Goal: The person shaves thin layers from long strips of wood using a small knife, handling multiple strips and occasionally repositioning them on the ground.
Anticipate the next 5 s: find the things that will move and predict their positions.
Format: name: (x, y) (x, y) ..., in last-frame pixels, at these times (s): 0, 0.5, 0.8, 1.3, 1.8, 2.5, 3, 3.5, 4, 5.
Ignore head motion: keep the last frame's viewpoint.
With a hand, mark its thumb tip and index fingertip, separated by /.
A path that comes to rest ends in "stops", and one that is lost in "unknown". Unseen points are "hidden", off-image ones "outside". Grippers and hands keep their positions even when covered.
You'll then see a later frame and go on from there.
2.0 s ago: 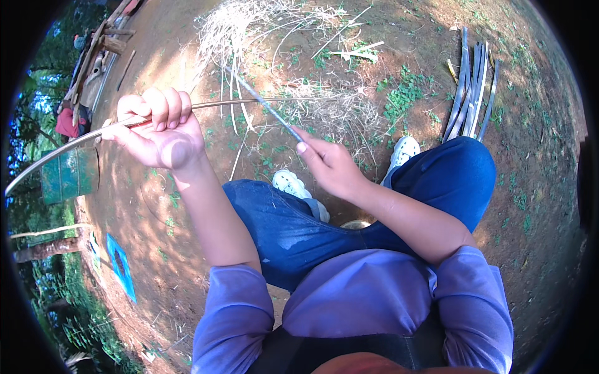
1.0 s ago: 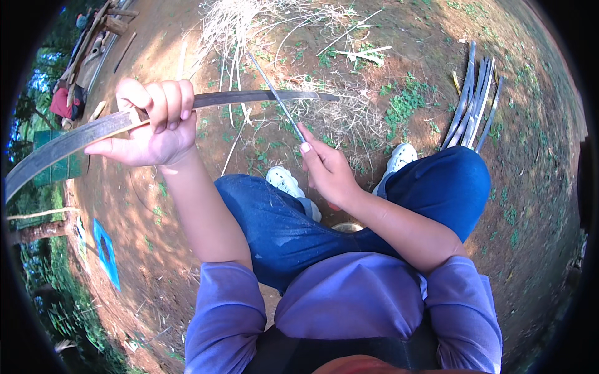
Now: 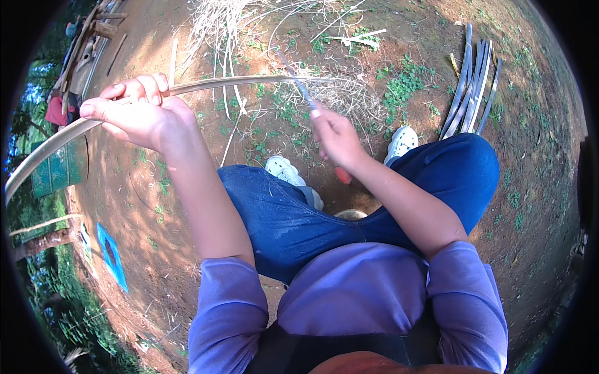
long bamboo strip: (126, 101) (128, 98) (127, 103) (127, 102) (134, 89) (165, 63) (162, 62) (157, 60) stops
red-handled knife: (310, 103) (353, 119) (314, 97) (350, 118) (341, 105) (321, 104) (343, 128) (310, 101) (325, 108) (284, 89)
left hand: (75, 118)/(119, 91) (73, 120)/(127, 91) (75, 118)/(118, 93) (75, 123)/(129, 92) (148, 84)/(138, 66) (189, 33)/(214, 56) (185, 31)/(204, 54) (180, 32)/(191, 51) (176, 35)/(187, 50) (186, 30)/(193, 50)
right hand: (314, 115)/(309, 105) (352, 121)/(349, 126) (317, 107)/(312, 99) (349, 121)/(349, 123) (339, 111)/(336, 109) (323, 113)/(320, 105) (344, 134)/(340, 137) (313, 114)/(310, 107) (326, 112)/(321, 112) (294, 107)/(290, 100)

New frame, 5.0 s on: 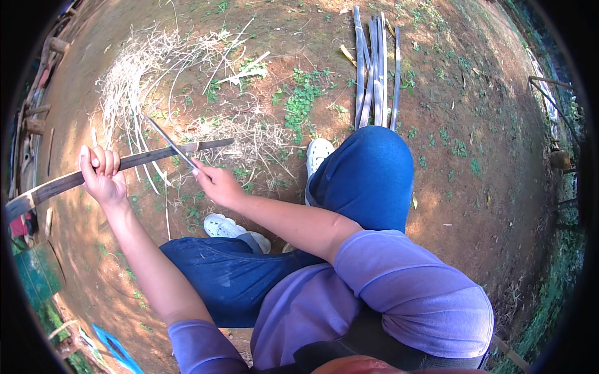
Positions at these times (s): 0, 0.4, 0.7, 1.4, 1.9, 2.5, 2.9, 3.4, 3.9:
long bamboo strip: (71, 180) (74, 177) (59, 197) (71, 189) (70, 191) (71, 189) (80, 168) (81, 173) (83, 165)
red-handled knife: (185, 158) (250, 162) (202, 159) (247, 163) (207, 153) (223, 159) (190, 164) (201, 160) (233, 160)
left hand: (83, 148)/(93, 164) (88, 143)/(98, 162) (64, 166)/(77, 177) (78, 157)/(92, 168) (78, 161)/(91, 173) (58, 205)/(81, 178) (60, 180)/(84, 160) (58, 185)/(86, 167) (60, 179)/(93, 156)
right hand: (198, 172)/(195, 165) (250, 166)/(250, 167) (205, 164)/(202, 168) (250, 166)/(251, 168) (217, 162)/(215, 162) (224, 165)/(225, 162) (193, 173)/(192, 164) (206, 167)/(206, 164) (235, 164)/(235, 167)

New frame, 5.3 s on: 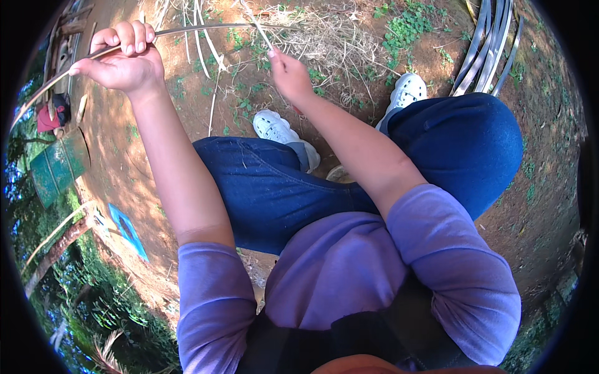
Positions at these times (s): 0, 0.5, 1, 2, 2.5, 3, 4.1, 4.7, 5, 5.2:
long bamboo strip: (101, 53) (105, 50) (102, 51) (98, 52) (102, 48) (99, 45) (99, 36) (104, 36) (104, 34) (104, 27)
red-handled knife: (270, 47) (255, 46) (273, 42) (286, 39) (271, 37) (283, 33) (271, 32) (248, 32) (314, 54) (307, 49)
left hand: (65, 89)/(116, 44) (65, 85)/(116, 42) (63, 86)/(110, 44) (60, 87)/(107, 48) (62, 79)/(111, 40) (57, 81)/(109, 35) (56, 74)/(107, 32) (62, 66)/(109, 30) (59, 74)/(112, 33) (62, 57)/(109, 33)
right hand: (268, 56)/(268, 49) (262, 56)/(263, 49) (277, 51)/(274, 51) (293, 49)/(296, 49) (281, 41)/(278, 52) (287, 39)/(283, 53) (271, 35)/(268, 57) (247, 37)/(252, 58) (309, 57)/(315, 75) (305, 52)/(305, 75)

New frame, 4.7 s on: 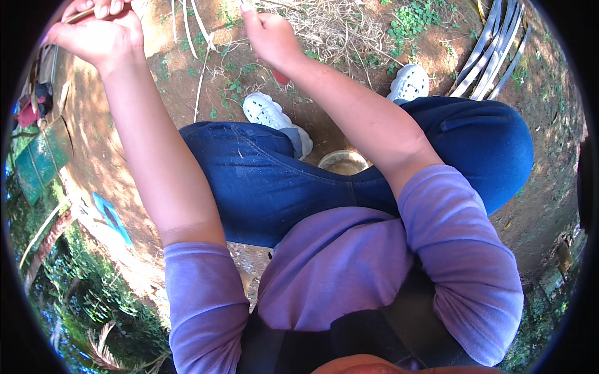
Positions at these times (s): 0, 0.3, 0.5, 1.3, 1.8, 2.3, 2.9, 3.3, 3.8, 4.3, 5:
long bamboo strip: (81, 16) (80, 13) (82, 6) (79, 14) hidden hidden (47, 57) hidden hidden hidden (54, 46)
red-handled knife: (246, 7) (314, 36) (307, 30) (294, 28) (286, 21) (258, 18) (255, 15) (315, 36) (273, 15) (269, 19) (265, 17)
right hand: (246, 13)/(249, 36) (309, 38)/(313, 57) (306, 33)/(303, 57) (298, 32)/(301, 58) (285, 25)/(285, 49) (258, 25)/(263, 46) (257, 19)/(257, 49) (315, 36)/(314, 61) (282, 22)/(280, 31) (269, 16)/(269, 31) (265, 26)/(263, 29)

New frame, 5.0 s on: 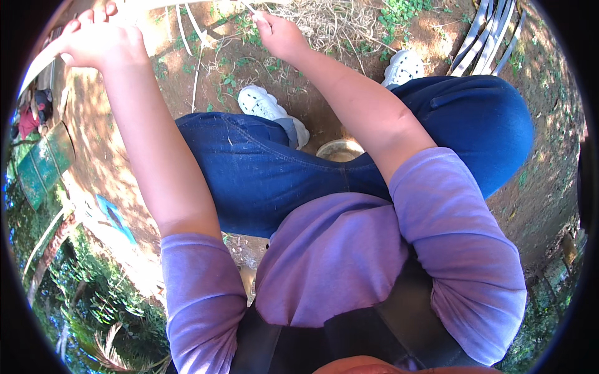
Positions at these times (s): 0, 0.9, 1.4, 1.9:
red-handled knife: (253, 11) (223, 18) (236, 16) (272, 16)
right hand: (253, 19)/(252, 23) (221, 16)/(223, 20) (236, 22)/(239, 21) (272, 21)/(270, 38)

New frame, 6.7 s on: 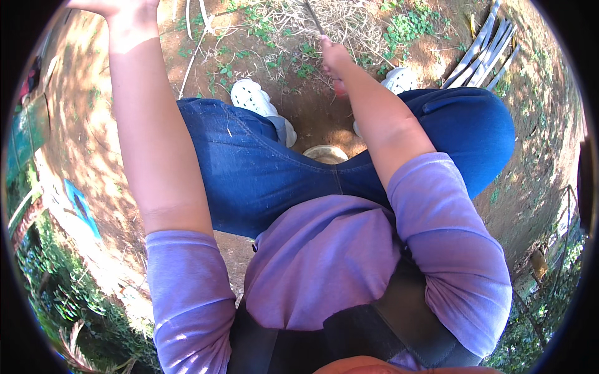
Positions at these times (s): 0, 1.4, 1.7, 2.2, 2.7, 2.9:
long bamboo strip: hidden (96, 5) (167, 1) outside outside outside
red-handled knife: (321, 32) outside outside outside outside outside
right hand: (321, 36)/(319, 52) outside outside outside/(374, 1) (352, 2)/(362, 7) (359, 4)/(368, 10)

